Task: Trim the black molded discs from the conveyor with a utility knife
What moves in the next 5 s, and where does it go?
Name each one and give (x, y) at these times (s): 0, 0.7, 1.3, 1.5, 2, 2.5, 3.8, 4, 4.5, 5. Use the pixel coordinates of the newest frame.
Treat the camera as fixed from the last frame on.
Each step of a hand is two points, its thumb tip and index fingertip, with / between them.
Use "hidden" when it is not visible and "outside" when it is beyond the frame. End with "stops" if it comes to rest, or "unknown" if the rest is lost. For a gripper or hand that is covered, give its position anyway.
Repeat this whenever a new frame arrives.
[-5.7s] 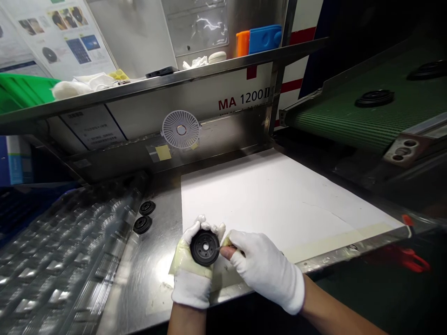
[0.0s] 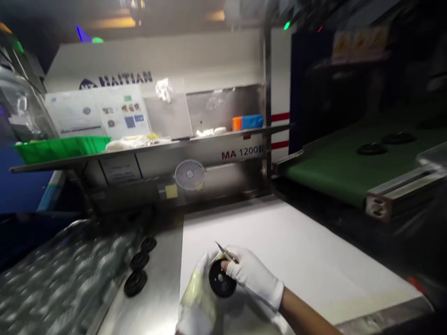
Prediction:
utility knife: (228, 253) (222, 276) (218, 289) (222, 276) (218, 286) (219, 281) (212, 289) (217, 281) (215, 281) (215, 284)
black molded disc: (223, 277) (208, 283) (207, 275) (208, 274) (207, 276) (207, 274) (203, 273) stops
right hand: (225, 263)/(222, 266) (226, 278)/(226, 290) (220, 287)/(221, 296) (225, 278)/(226, 288) (221, 286)/(222, 293) (222, 285)/(223, 295) (216, 290)/(216, 300) (220, 286)/(220, 296) (220, 284)/(221, 294) (218, 288)/(218, 298)

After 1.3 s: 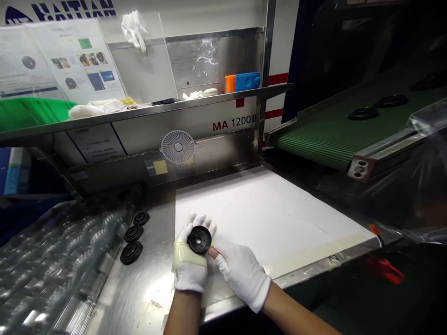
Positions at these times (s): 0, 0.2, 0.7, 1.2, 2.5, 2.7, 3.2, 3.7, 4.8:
utility knife: (210, 249) (214, 239) (211, 247) (212, 243) (205, 250) (209, 243) (208, 243) (207, 246) (232, 232)
left hand: (195, 224)/(193, 215) (196, 224)/(198, 216) (196, 224)/(198, 217) (196, 220)/(194, 220) (189, 223)/(190, 217) (189, 224)/(193, 217) (190, 224)/(195, 216) (188, 225)/(192, 214) (185, 220)/(186, 217)
right hand: (212, 248)/(213, 254) (217, 240)/(218, 248) (214, 246)/(215, 252) (214, 246)/(215, 254) (209, 251)/(209, 258) (212, 246)/(212, 254) (212, 245)/(213, 253) (210, 249)/(210, 256) (226, 242)/(230, 238)

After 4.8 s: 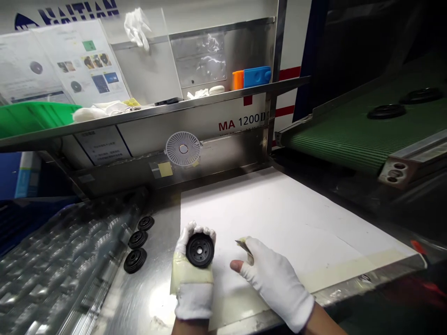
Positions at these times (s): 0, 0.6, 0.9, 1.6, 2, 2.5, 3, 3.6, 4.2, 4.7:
utility knife: (242, 245) (231, 255) (232, 260) (255, 270) (260, 252) (233, 243) (231, 270) (237, 285) (237, 290) (238, 293)
black molded disc: (200, 250) (212, 255) (207, 254) (210, 256) (215, 259) (219, 267) (213, 273) (215, 280) stops
left hand: (190, 230)/(191, 227) (203, 228)/(205, 226) (191, 233)/(195, 226) (193, 235)/(200, 230) (201, 241)/(206, 237) (229, 263)/(224, 250) (223, 270)/(220, 274) (223, 274)/(228, 286) stops
right hand: (235, 256)/(241, 251) (237, 258)/(241, 272) (238, 264)/(239, 278) (243, 267)/(243, 279) (256, 255)/(251, 260) (235, 252)/(235, 270) (245, 280)/(230, 261) (255, 299)/(237, 288) (254, 308)/(238, 306) (254, 314)/(235, 306)

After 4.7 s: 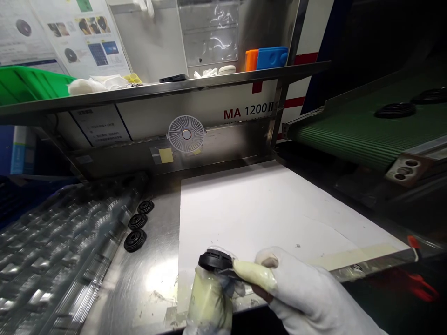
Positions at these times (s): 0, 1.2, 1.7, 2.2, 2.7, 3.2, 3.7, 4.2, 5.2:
utility knife: (241, 274) (264, 212) (288, 229) (292, 293) (300, 307) (299, 302) (296, 295) (298, 297) (290, 289)
black molded disc: (216, 261) (221, 264) (226, 260) (216, 279) (216, 288) stops
left hand: (226, 257)/(228, 264) (231, 269)/(235, 248) (210, 245)/(231, 237) (210, 246)/(221, 240) (214, 249)/(222, 251) (216, 251)/(224, 257) (216, 254)/(227, 262) stops
right hand: (256, 293)/(238, 285) (269, 220)/(267, 200) (297, 223)/(289, 199) (251, 281)/(246, 291) (242, 282)/(239, 288) (243, 281)/(243, 280) (238, 276)/(245, 280) (240, 275)/(247, 279) (237, 272)/(242, 277)

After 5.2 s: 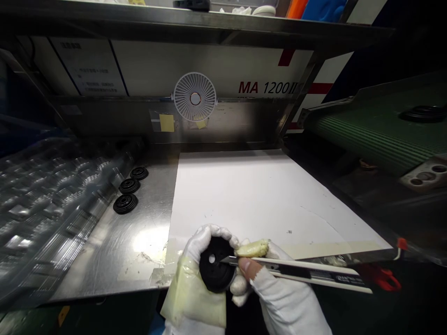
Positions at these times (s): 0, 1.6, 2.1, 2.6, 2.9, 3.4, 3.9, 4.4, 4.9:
utility knife: (293, 271) outside (410, 120) (290, 184) (228, 216) (234, 227) (226, 228) (217, 236) (218, 230)
black molded disc: (217, 263) hidden hidden hidden (106, 227) stops
black molded disc: (423, 114) (423, 114) (386, 117) (352, 119) (212, 237) (201, 222) (200, 229) (200, 224) (197, 224)
right hand: (237, 247)/(238, 252) outside unknown

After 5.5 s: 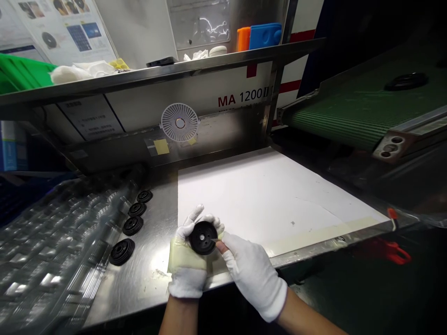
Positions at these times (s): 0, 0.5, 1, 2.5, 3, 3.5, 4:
left hand: (197, 221)/(201, 208) (192, 217)/(190, 210) (194, 213)/(193, 211) (196, 220)/(198, 207) (196, 216)/(196, 214) (196, 217)/(198, 212) (199, 219)/(203, 210)
right hand: (221, 242)/(220, 248) (216, 246)/(216, 254) (217, 244)/(217, 252) (217, 247)/(217, 258) (217, 248)/(213, 251) (223, 244)/(221, 251) (225, 244)/(221, 247)

